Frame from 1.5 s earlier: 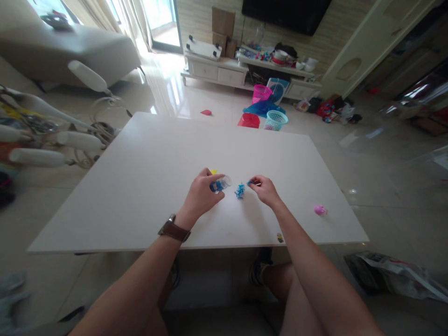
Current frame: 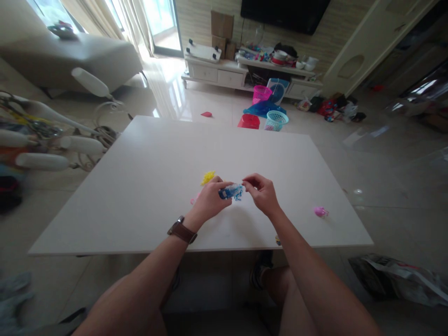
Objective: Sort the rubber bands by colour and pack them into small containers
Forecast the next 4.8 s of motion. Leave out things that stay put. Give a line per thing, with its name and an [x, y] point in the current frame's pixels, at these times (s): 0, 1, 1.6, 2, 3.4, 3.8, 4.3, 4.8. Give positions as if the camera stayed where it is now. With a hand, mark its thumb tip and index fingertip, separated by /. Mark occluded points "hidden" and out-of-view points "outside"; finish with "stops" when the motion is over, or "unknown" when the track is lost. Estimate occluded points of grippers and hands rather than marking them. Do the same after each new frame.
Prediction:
small clear plastic container: [230, 191] [225, 190] [228, 194] [227, 197] [235, 193] [233, 191] [234, 189] [217, 180]
bunch of blue rubber bands: [238, 193] [241, 191] [239, 194] [237, 196] [239, 192] [237, 190] [234, 187] [217, 178]
left hand: [229, 197]/[236, 186] [224, 196]/[231, 189] [225, 201]/[235, 192] [226, 203]/[234, 198] [237, 200]/[242, 194] [235, 199]/[241, 191] [238, 195]/[239, 183] [224, 185]/[222, 172]
right hand: [243, 183]/[242, 184] [242, 192]/[241, 193] [239, 193]/[240, 192] [234, 194]/[236, 193] [242, 188]/[239, 184] [246, 189]/[241, 186] [252, 181]/[251, 179] [246, 202]/[242, 201]

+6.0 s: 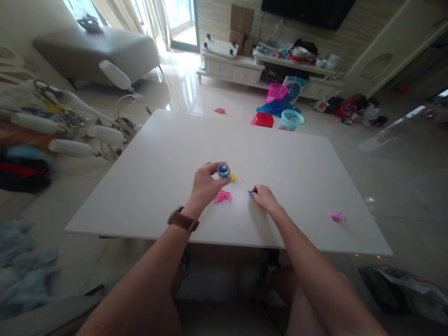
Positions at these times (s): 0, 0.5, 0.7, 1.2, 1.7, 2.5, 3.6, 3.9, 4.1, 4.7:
small clear plastic container: [223, 172] [226, 175] [231, 180] [237, 189] [241, 186] [247, 179] [244, 191] [246, 188] [246, 188] [220, 169]
bunch of blue rubber bands: [223, 170] [227, 173] [227, 182] [236, 190] [243, 185] [243, 176] [242, 193] [244, 189] [244, 189] [220, 169]
left hand: [229, 179]/[229, 166] [228, 182]/[232, 169] [226, 187]/[234, 173] [234, 194]/[244, 188] [241, 192]/[251, 183] [248, 181]/[246, 175] [243, 196]/[254, 180] [246, 194]/[250, 175] [245, 194]/[250, 175] [225, 174]/[214, 157]
right hand: [253, 193]/[252, 195] [250, 194]/[249, 195] [250, 185]/[250, 187] [245, 188]/[242, 190] [250, 183]/[251, 185] [263, 174]/[259, 174] [244, 192]/[241, 197] [259, 182]/[247, 187] [258, 182]/[245, 187] [245, 185]/[246, 187]

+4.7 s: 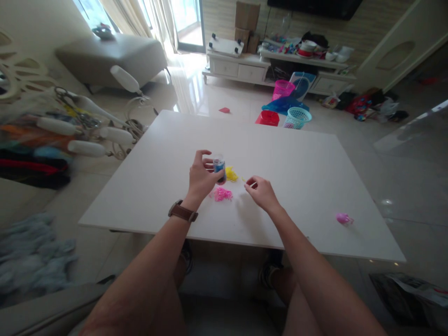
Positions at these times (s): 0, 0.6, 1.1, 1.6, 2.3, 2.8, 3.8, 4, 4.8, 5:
small clear plastic container: [219, 168] [201, 167] [209, 175] [224, 188] [229, 190] [230, 190] [217, 171] [215, 170] [226, 189] [231, 189]
bunch of blue rubber bands: [219, 168] [201, 167] [208, 178] [222, 191] [228, 191] [228, 191] hidden hidden hidden hidden
bunch of pink rubber bands: [222, 194] [222, 194] [222, 194] [234, 189] [233, 189] [233, 190] [224, 194] [224, 194] [237, 189] [235, 189]
left hand: [224, 172]/[214, 156] [205, 170]/[191, 155] [208, 185]/[211, 170] [221, 193]/[228, 186] [231, 195]/[235, 190] [229, 196]/[236, 189] [218, 177]/[218, 167] [216, 177]/[216, 167] [219, 192]/[229, 187] [224, 193]/[235, 187]
right hand: [245, 184]/[246, 186] [224, 194]/[222, 195] [226, 190]/[226, 189] [233, 189]/[236, 188] [233, 189]/[233, 190] [234, 188]/[236, 190] [230, 201]/[228, 191] [230, 198]/[227, 198] [242, 191]/[239, 192] [240, 192]/[236, 192]

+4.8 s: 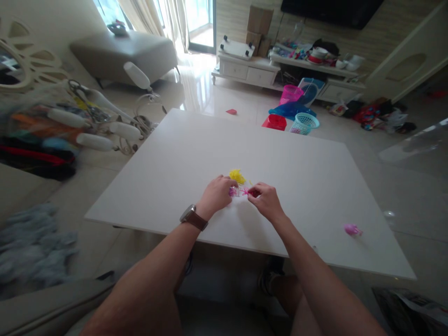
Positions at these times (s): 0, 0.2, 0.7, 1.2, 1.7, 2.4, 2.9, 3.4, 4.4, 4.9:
small clear plastic container: [234, 191] [239, 192] [238, 193] [240, 195] [241, 192] [240, 182] [224, 169] [216, 165] [231, 187] [235, 189]
bunch of pink rubber bands: [245, 192] [243, 193] [242, 193] [244, 195] [245, 192] [240, 179] [222, 166] [215, 161] [235, 187] [237, 189]
left hand: [227, 194]/[237, 189] [232, 195]/[243, 190] [236, 198]/[245, 193] [238, 201]/[247, 198] [241, 198]/[248, 192] [242, 191]/[243, 181] [229, 174]/[224, 164] [221, 171]/[217, 159] [225, 191]/[237, 185] [234, 194]/[242, 188]
right hand: [250, 195]/[247, 195] [248, 196]/[244, 195] [247, 193]/[244, 194] [249, 195]/[248, 198] [252, 190]/[251, 191] [266, 192]/[266, 192] [255, 203]/[252, 205] [230, 195]/[225, 189] [237, 189]/[238, 187] [241, 189]/[239, 190]

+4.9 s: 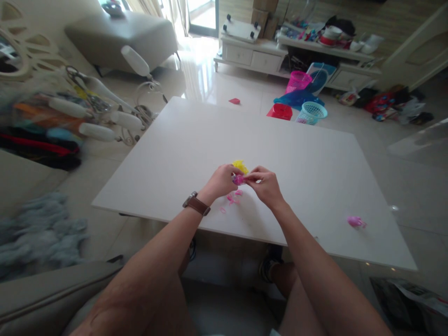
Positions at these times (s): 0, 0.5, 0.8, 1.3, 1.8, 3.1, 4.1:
small clear plastic container: [237, 179] [238, 179] [239, 179] [242, 176] [242, 175] [227, 164] [235, 182]
bunch of pink rubber bands: [240, 179] [241, 179] [241, 179] [244, 176] [245, 175] [227, 162] [234, 182]
left hand: [237, 184]/[245, 179] [237, 184]/[245, 178] [237, 185]/[246, 179] [243, 182]/[249, 175] [244, 181]/[251, 172] [232, 166]/[230, 156] [232, 186]/[243, 178]
right hand: [243, 179]/[242, 180] [244, 178]/[243, 179] [247, 179]/[245, 180] [252, 177]/[249, 174] [252, 178]/[244, 177] [238, 200]/[234, 197] [244, 182]/[243, 182]

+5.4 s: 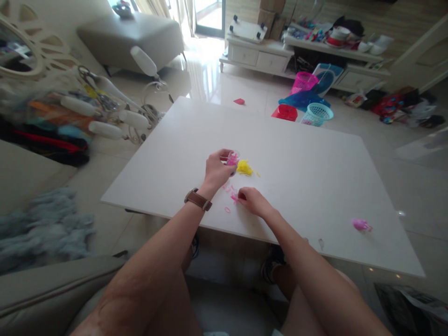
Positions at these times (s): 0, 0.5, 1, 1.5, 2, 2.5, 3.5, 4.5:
small clear plastic container: [232, 161] [233, 161] [235, 167] [244, 177] [246, 176] [249, 175] [269, 182] [266, 188]
bunch of pink rubber bands: [232, 161] [233, 160] [234, 167] [243, 177] [245, 176] [249, 175] [270, 176] [264, 187]
left hand: [236, 166]/[235, 155] [237, 166]/[237, 156] [231, 173]/[239, 162] [239, 181]/[252, 174] [244, 181]/[253, 171] [252, 178]/[256, 171] [233, 193]/[236, 189] [261, 183]/[263, 183]
right hand: [240, 199]/[240, 202] [235, 199]/[232, 198] [249, 183]/[248, 185] [251, 178]/[252, 179] [255, 174]/[257, 175] [259, 170]/[259, 168] [267, 178]/[270, 174] [261, 189]/[261, 187]

